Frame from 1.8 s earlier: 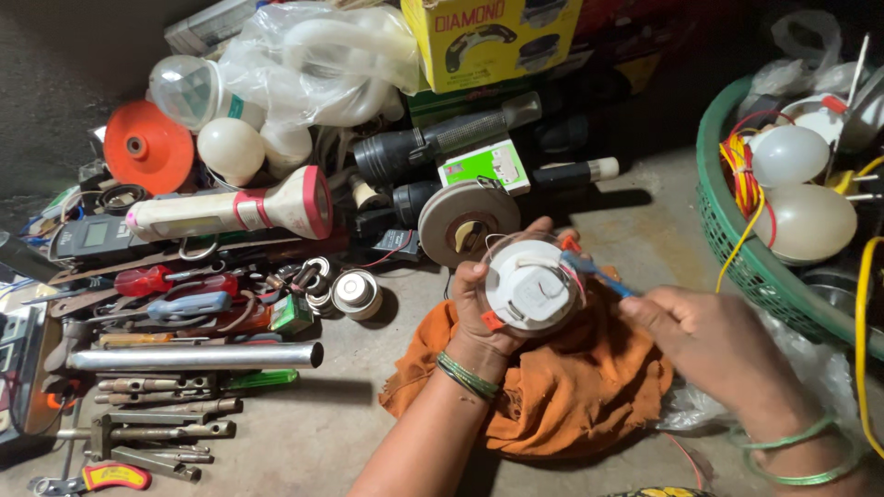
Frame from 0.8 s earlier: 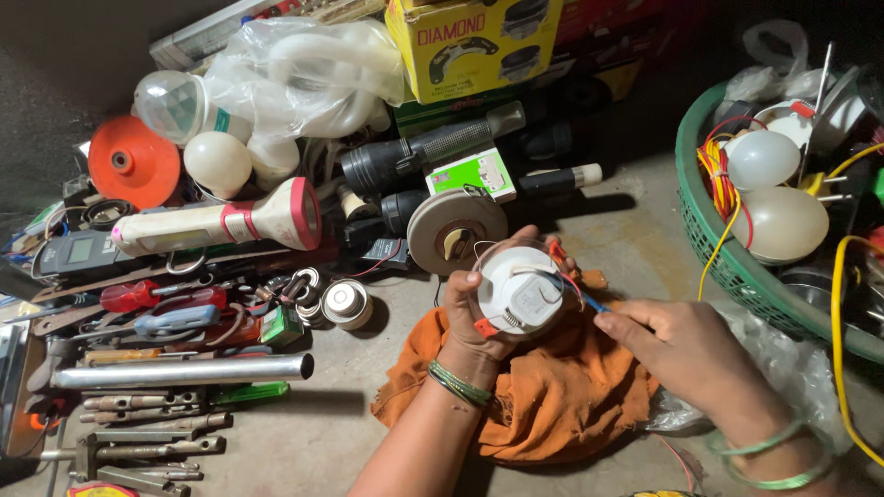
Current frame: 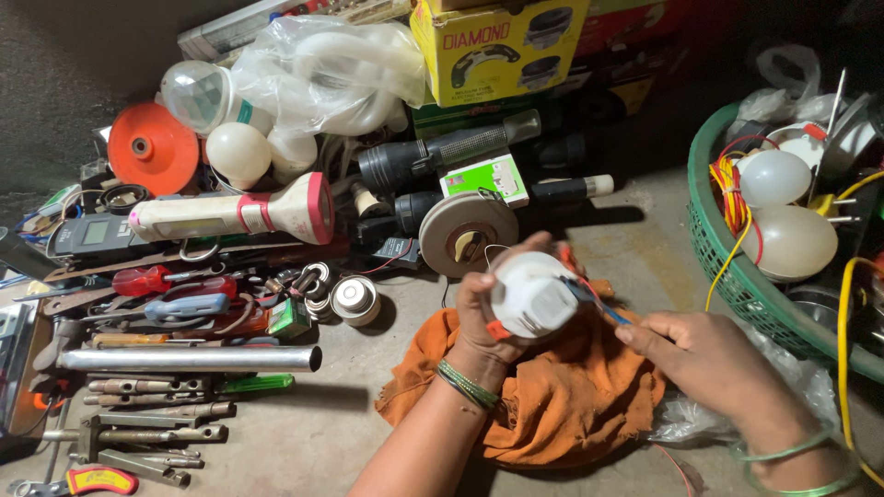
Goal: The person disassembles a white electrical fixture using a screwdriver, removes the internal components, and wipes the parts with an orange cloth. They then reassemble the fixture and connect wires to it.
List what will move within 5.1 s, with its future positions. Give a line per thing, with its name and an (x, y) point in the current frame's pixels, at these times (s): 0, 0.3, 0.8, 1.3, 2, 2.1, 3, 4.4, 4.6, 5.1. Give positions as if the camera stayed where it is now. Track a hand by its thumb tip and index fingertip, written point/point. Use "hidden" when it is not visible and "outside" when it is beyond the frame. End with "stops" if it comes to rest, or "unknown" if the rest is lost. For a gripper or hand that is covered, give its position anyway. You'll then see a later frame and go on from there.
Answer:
white downlight with orange clips: (532, 294) (523, 285) (522, 284) (516, 288) (516, 288) (514, 288) (509, 284) (541, 309) (538, 306) (522, 300)
blue toothbrush: (608, 312) (612, 333) (557, 325) (584, 343) (556, 330) (559, 327) (508, 376) (593, 281) (622, 254) (545, 275)
left hand: (490, 277)/(549, 236) (477, 269)/(532, 226) (480, 269)/(526, 226) (473, 277)/(517, 230) (474, 270)/(521, 227) (473, 272)/(517, 229) (468, 269)/(505, 229) (498, 288)/(569, 254) (491, 282)/(561, 248) (477, 262)/(548, 239)
right hand: (621, 334)/(643, 355) (631, 352)/(653, 367) (573, 346)/(595, 355) (608, 364)/(645, 386) (584, 356)/(593, 365) (577, 351)/(598, 358) (530, 392)/(560, 403) (607, 285)/(623, 310) (646, 266)/(654, 274) (526, 343)/(535, 241)

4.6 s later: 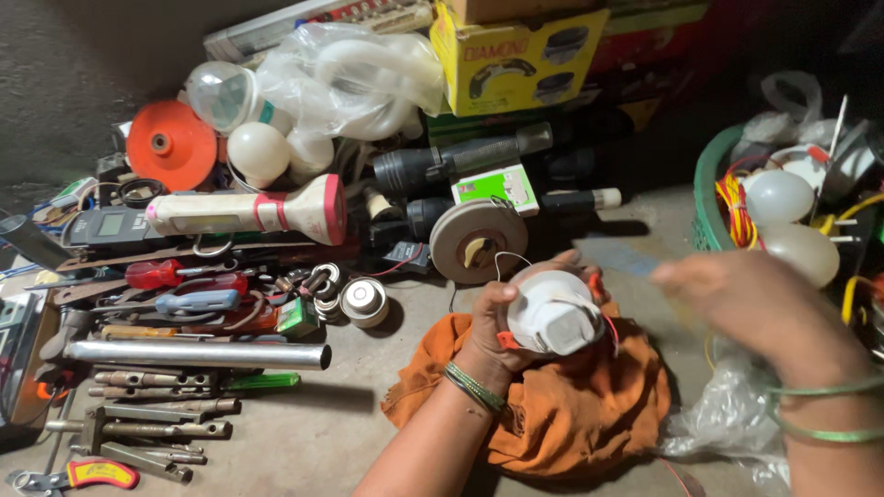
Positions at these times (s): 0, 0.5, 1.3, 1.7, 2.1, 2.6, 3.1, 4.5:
white downlight with orange clips: (554, 312) (538, 304) (540, 272) (565, 279) (577, 278) (541, 298) (492, 329) (396, 333)
blue toothbrush: (635, 264) (562, 281) (581, 248) (638, 280) (648, 254) (588, 256) (529, 285) (406, 315)
orange cloth: (552, 403) (552, 403) (552, 403) (552, 403) (552, 403) (552, 403) (602, 458) (594, 392)
left hand: (509, 287)/(577, 256) (496, 266)/(566, 246) (471, 260)/(553, 242) (453, 252)/(564, 228) (517, 288)/(539, 282) (501, 315)/(489, 297) (555, 435)/(536, 415) (405, 383)/(365, 357)
right hand: (660, 276)/(666, 285) (542, 348)/(554, 248) (530, 303)/(562, 240) (561, 323)/(597, 248) (574, 315)/(623, 262) (550, 335)/(577, 280) (501, 368)/(520, 303) (383, 357)/(404, 305)

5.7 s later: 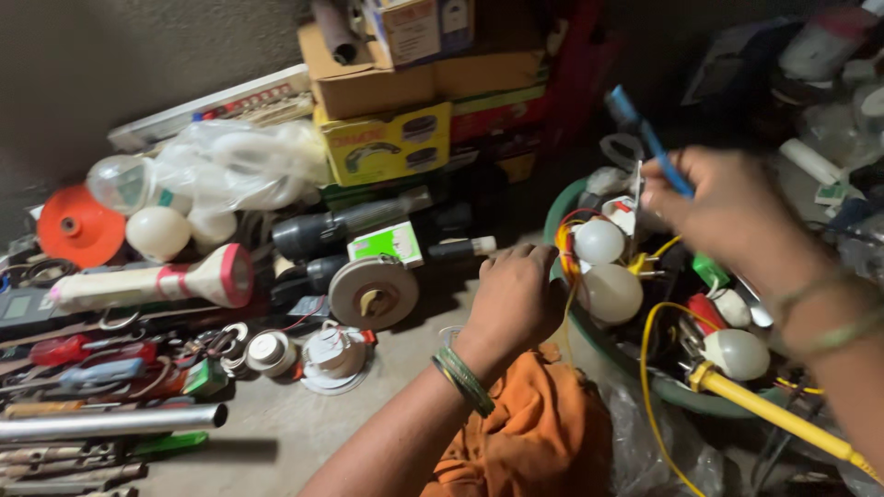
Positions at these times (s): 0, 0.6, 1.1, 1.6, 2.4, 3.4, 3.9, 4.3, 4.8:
blue toothbrush: (660, 155) (656, 134) (683, 109) outside outside (358, 280) (407, 363) (494, 321) (407, 420)
white downlight with exposed circuit board: hidden (653, 202) (666, 162) (731, 43) (551, 152) (307, 340) (365, 358) (386, 360) (308, 335)
white fixture back cap with orange clips: hidden hidden hidden hidden (474, 403) hidden hidden hidden (371, 441)
left hand: (563, 284)/(553, 256) (594, 231)/(596, 218) (592, 223)/(595, 206) (598, 245)/(579, 236) (428, 252)/(472, 243) (251, 339)/(299, 292) (321, 343)/(368, 316) (336, 339)/(392, 320) (233, 345)/(293, 285)
right hand: (643, 198)/(649, 182) (657, 179)/(638, 163) (690, 139)/(683, 136) (753, 8)/outside (597, 64)/(595, 60) (374, 310)/(366, 278) (420, 380)/(400, 348) (493, 354)/(499, 310) (406, 453)/(389, 413)

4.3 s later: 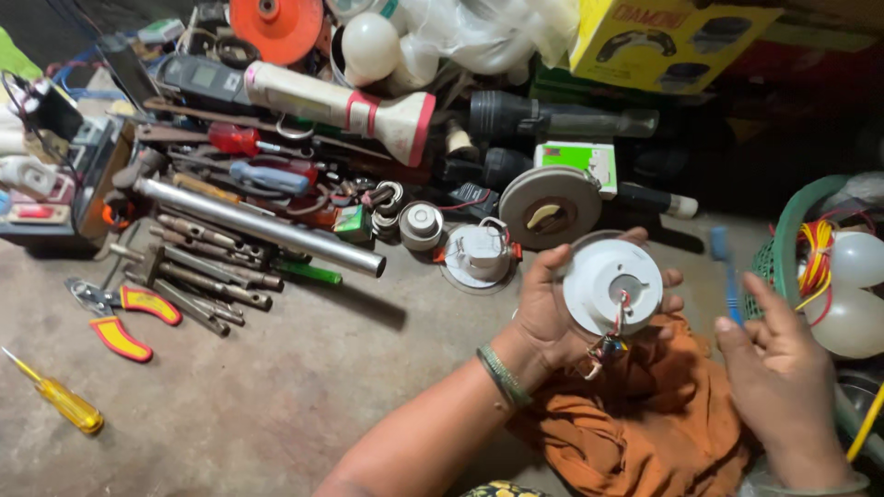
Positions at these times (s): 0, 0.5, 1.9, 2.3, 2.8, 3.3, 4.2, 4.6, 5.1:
blue toothbrush: (732, 290) (590, 354) (714, 268) (795, 268) (728, 253) (689, 263) (716, 251) (702, 244) (676, 308)
white downlight with exposed circuit board: (612, 286) (602, 229) (536, 170) (574, 176) (560, 184) (617, 205) (629, 222) (620, 222) (610, 224)
white fixture back cap with orange clips: hidden (542, 360) (681, 299) (726, 277) (674, 251) (649, 288) (678, 260) (669, 239) (657, 231)
left hand: (558, 241)/(633, 244) (513, 205)/(606, 158) (482, 166)/(511, 95) (541, 186)/(556, 100) (509, 165)/(553, 126) (575, 187)/(641, 126) (603, 217)/(646, 150) (599, 216)/(628, 149) (596, 206)/(618, 157)
right hand: (716, 326)/(740, 281) (586, 389)/(563, 337) (741, 311)/(666, 272) (789, 271)/(742, 232) (708, 273)/(685, 225) (650, 312)/(659, 235) (720, 274)/(674, 274) (712, 250)/(673, 271) (691, 242)/(643, 279)

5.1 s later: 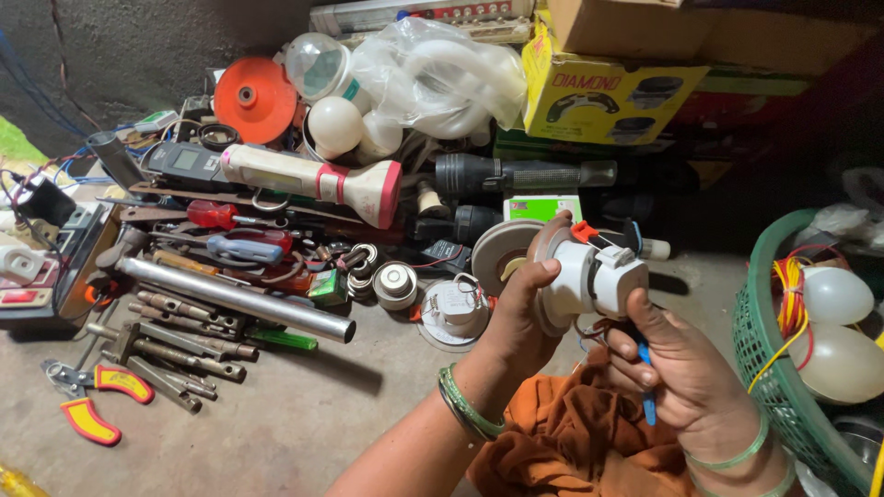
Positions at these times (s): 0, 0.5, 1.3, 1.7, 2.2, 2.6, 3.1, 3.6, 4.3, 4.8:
blue toothbrush: (645, 359) (646, 330) (641, 345) (659, 353) (650, 368) (662, 360) (656, 344) (654, 347) (663, 348) (670, 333)
white downlight with exposed circuit board: (568, 277) (564, 278) (567, 277) (576, 277) (581, 278) (579, 279) (561, 274) (555, 272) stops
white fixture back cap with orange clips: (619, 282) (636, 285) (625, 275) (636, 275) (649, 277) (657, 284) (662, 272) (662, 281) (666, 295) (671, 293)
left hand: (548, 263)/(572, 213) (545, 261)/(571, 213) (549, 268)/(568, 217) (605, 322)/(571, 218) (604, 325)/(574, 219) (592, 313)/(572, 218) (548, 277)/(564, 222) (530, 272)/(569, 207) (534, 267)/(570, 207) (529, 262)/(560, 207)
right hand: (651, 291)/(612, 330) (663, 278)/(617, 321) (656, 276)/(608, 315) (673, 270)/(618, 316) (649, 306)/(613, 320) (701, 284)/(641, 278) (728, 272)/(636, 272) (728, 294)/(637, 297) (713, 303)/(648, 277) (713, 300)/(667, 293)

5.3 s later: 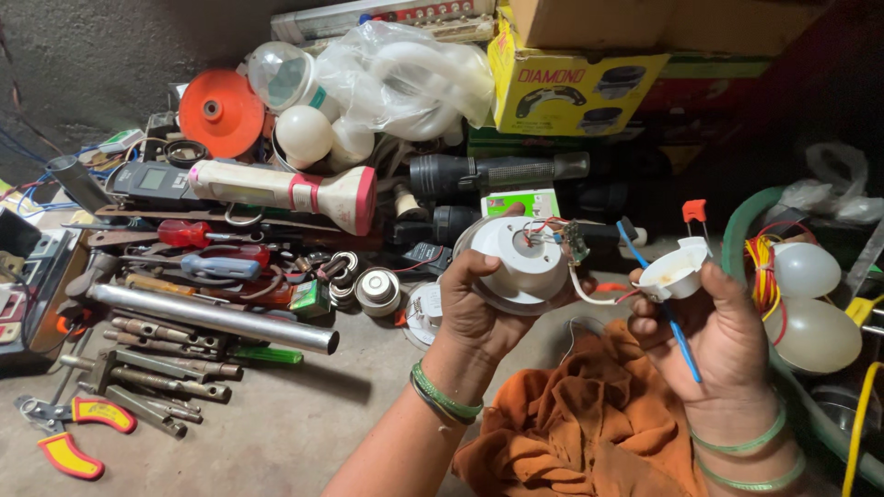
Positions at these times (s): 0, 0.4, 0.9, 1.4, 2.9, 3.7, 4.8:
blue toothbrush: (666, 312) (690, 298) (658, 311) (656, 276) (552, 284) (533, 295) (582, 264)
white downlight with exposed circuit board: (521, 261) (521, 261) (529, 268) (521, 264) (510, 260) (511, 267) (533, 280)
white fixture back cap with orange clips: (674, 271) (699, 269) (667, 276) (588, 306) hidden (547, 322) (547, 371)
left hand: (491, 259)/(523, 208) (492, 259)/(521, 205) (503, 264)/(535, 209) (483, 239)/(525, 203) (455, 226)/(520, 203) (457, 223)/(528, 210) (466, 236)/(565, 224)
right hand: (717, 269)/(669, 263) (721, 270)/(691, 261) (657, 296)/(682, 254) (649, 298)/(672, 232) (566, 317)/(553, 271) (556, 341)/(538, 295) (606, 322)/(592, 272)

